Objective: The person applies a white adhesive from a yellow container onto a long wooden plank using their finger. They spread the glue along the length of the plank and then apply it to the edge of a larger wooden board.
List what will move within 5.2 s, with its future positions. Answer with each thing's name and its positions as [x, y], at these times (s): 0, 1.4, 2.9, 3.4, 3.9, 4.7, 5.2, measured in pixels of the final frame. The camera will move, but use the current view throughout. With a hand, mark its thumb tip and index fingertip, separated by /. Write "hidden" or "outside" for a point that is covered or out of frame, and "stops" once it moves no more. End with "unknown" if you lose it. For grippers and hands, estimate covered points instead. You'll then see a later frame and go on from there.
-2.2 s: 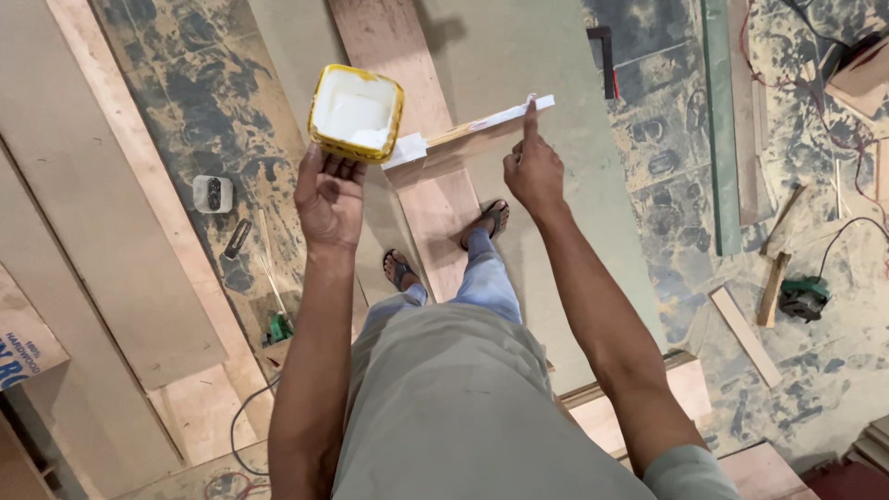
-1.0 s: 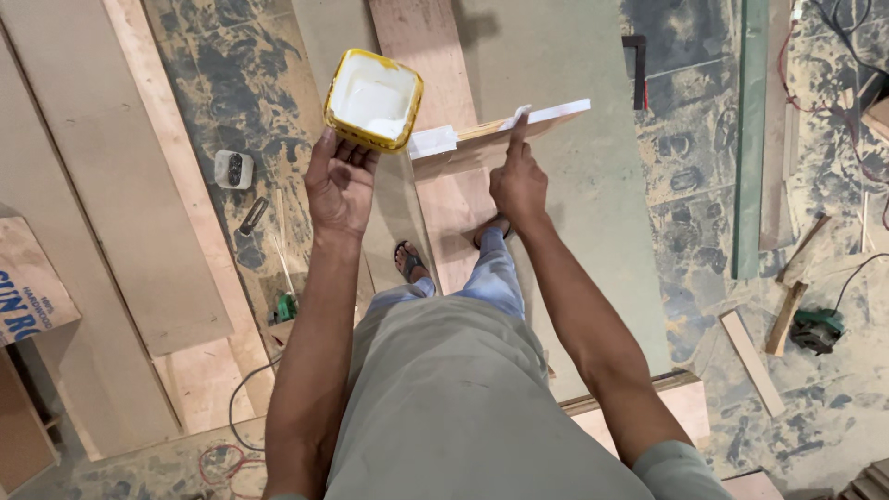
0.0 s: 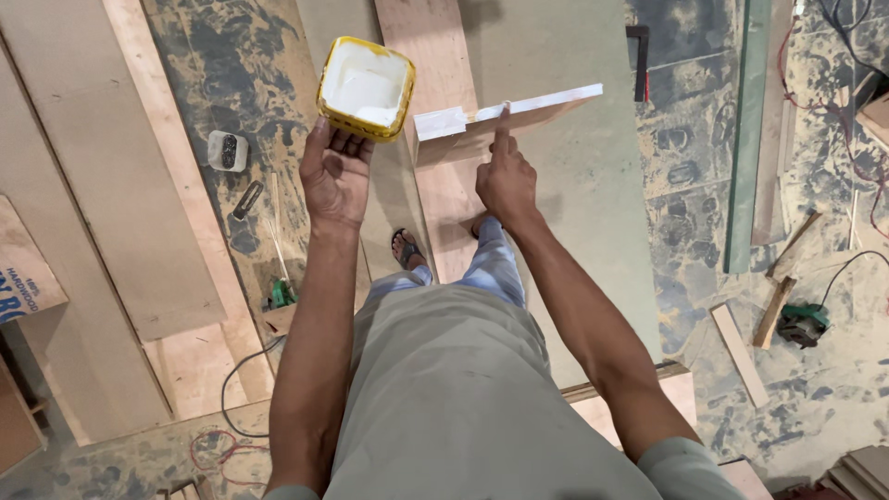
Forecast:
yellow glue container: [365, 89] [370, 103] [391, 66] [402, 56] [374, 64] [303, 82] outside
left hand: [321, 126]/[335, 114] [347, 136]/[341, 123] [359, 100]/[359, 83] [368, 91]/[369, 71] [338, 100]/[340, 84] [267, 119]/[274, 101] outside
right hand: [487, 170]/[509, 110] [465, 178]/[454, 120] [550, 153]/[558, 112] [557, 156]/[560, 108] [508, 161]/[515, 117] [463, 162]/[469, 100] [308, 56]/outside

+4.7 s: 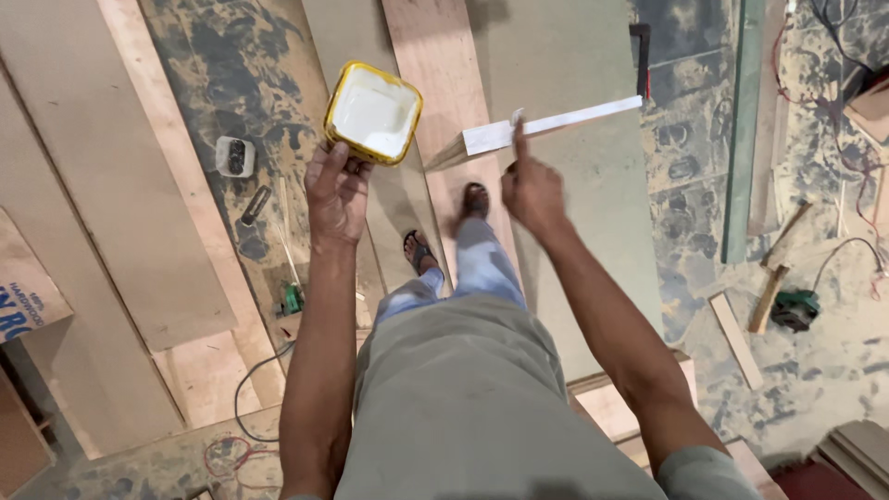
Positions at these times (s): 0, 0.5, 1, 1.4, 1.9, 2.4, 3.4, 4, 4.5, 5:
yellow glue container: [374, 112] outside outside outside outside outside outside outside outside outside
left hand: [341, 149]/[343, 131] [327, 31]/[312, 3] outside outside outside outside outside outside outside outside
right hand: [511, 181]/[520, 123] [384, 89]/[372, 10] outside outside outside outside outside outside outside outside

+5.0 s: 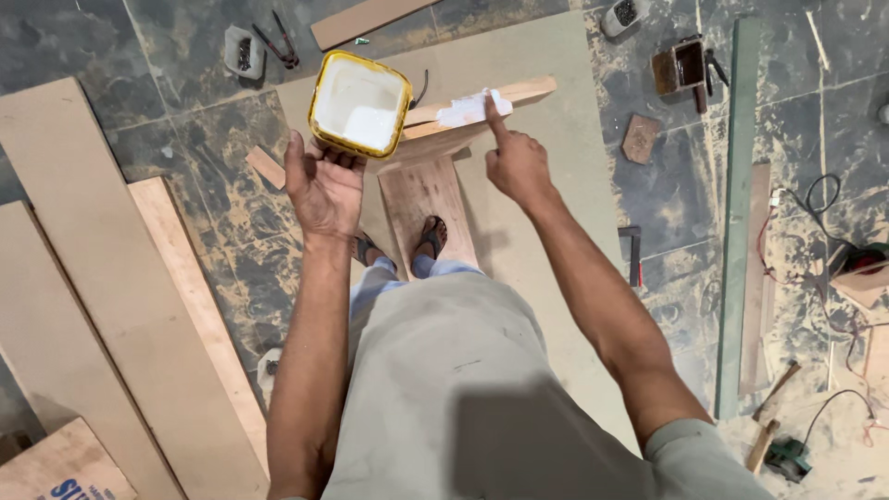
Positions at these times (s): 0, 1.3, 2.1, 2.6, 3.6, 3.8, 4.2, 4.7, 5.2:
yellow glue container: [360, 104] [346, 110] [332, 115] [324, 114] [335, 102] [337, 103] [325, 98] [292, 88] [291, 47]
left hand: [292, 138]/[331, 119] [279, 150]/[305, 152] [267, 155]/[294, 144] [260, 152]/[282, 143] [271, 138]/[295, 144] [273, 136]/[298, 128] [311, 141]/[298, 125] [281, 144]/[262, 128] [271, 83]/[274, 68]
right hand: [499, 156]/[491, 92] [449, 160]/[449, 90] [456, 172]/[451, 110] [495, 168]/[494, 109] [491, 153]/[503, 87] [455, 154]/[460, 85] [409, 178]/[396, 117] [327, 167]/[324, 135] [358, 186]/[341, 126]

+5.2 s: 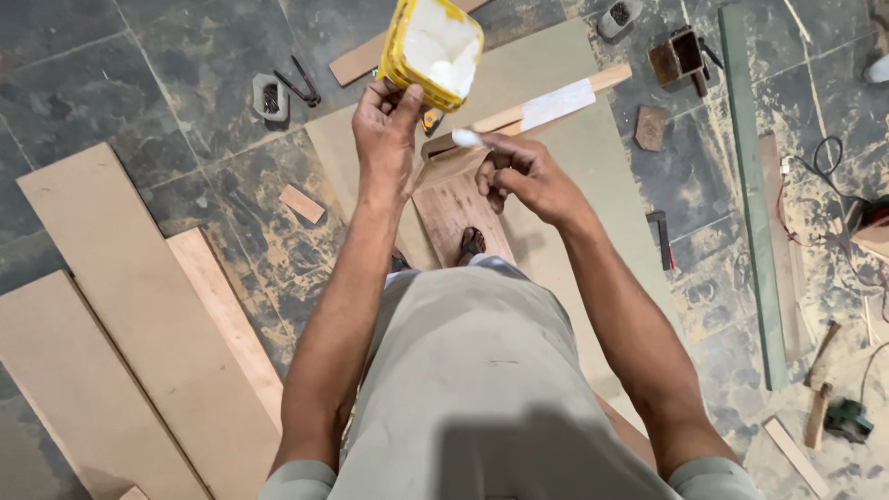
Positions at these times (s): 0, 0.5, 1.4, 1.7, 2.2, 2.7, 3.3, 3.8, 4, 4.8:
yellow glue container: [431, 53] [407, 107] [412, 121] [413, 120] [403, 119] [416, 112] [411, 109] [362, 138] stops
left hand: [415, 88]/[407, 77] [377, 138]/[381, 136] [377, 148]/[383, 145] [382, 151]/[387, 148] [372, 153]/[378, 147] [408, 149]/[390, 134] [403, 143]/[391, 135] [349, 170]/[344, 160] stops
right hand: [496, 175]/[474, 122] [516, 169]/[535, 106] [512, 181]/[513, 124] [494, 167]/[501, 102] [494, 169]/[506, 105] [496, 190]/[488, 139] [484, 182]/[461, 156] [481, 204]/[478, 147] [494, 187]/[501, 130] [467, 180]/[474, 117]

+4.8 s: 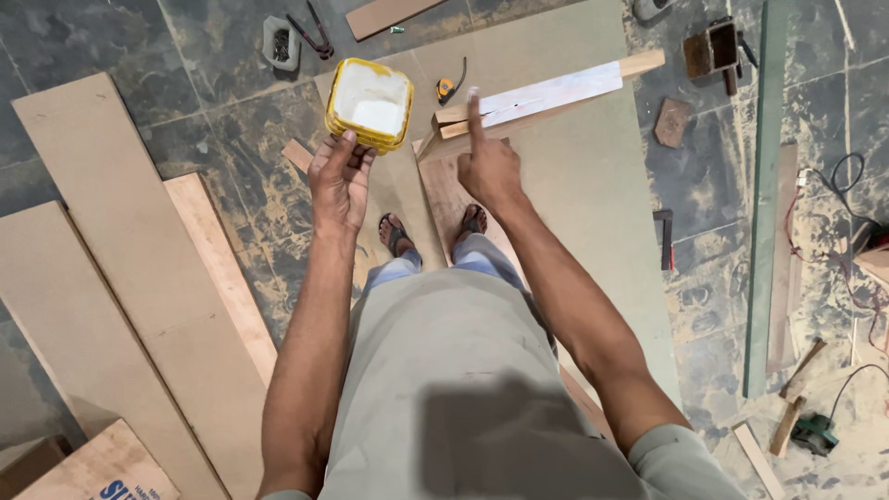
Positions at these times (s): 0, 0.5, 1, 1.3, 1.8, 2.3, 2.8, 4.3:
yellow glue container: [369, 104] [390, 100] [411, 94] [372, 96] [356, 110] stops
left hand: [347, 136]/[348, 128] [382, 137]/[367, 119] [399, 132]/[388, 115] [360, 131]/[348, 119] [340, 146]/[334, 135] [338, 149]/[333, 136] [346, 148]/[341, 136] [344, 145]/[336, 133]
right hand: [476, 159]/[491, 93] [474, 171]/[481, 105] [447, 171]/[424, 136] [475, 178]/[480, 120] [470, 179]/[482, 123] [453, 191]/[452, 127] [462, 179]/[480, 118] [469, 171]/[482, 110]

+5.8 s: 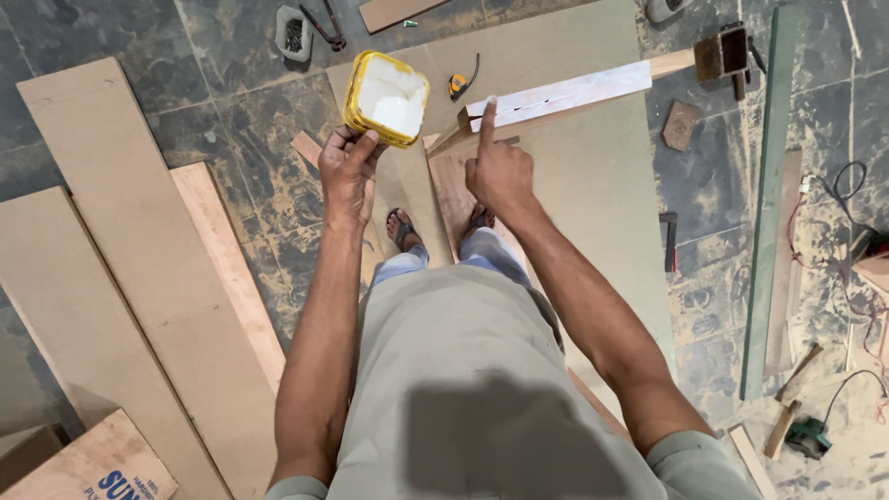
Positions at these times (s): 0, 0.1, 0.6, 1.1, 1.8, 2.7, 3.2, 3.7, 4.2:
yellow glue container: [386, 99] [387, 96] [386, 98] [390, 166] [489, 219] [572, 273] [600, 319] [609, 323] [614, 346]
left hand: [371, 135]/[364, 121] [372, 130]/[364, 119] [362, 137]/[356, 118] [345, 190]/[363, 185] [452, 218]/[463, 218] [564, 235]/[568, 247] [600, 283]/[602, 295] [620, 288]/[618, 304] [630, 308]/[622, 324]
right hand: [472, 164]/[490, 98] [464, 163]/[470, 93] [518, 167]/[536, 108] [618, 155]/[663, 108] [631, 196]/[608, 132] [599, 382]/[637, 356] [630, 451]/[656, 421] [632, 457]/[648, 436] [613, 450]/[629, 438]

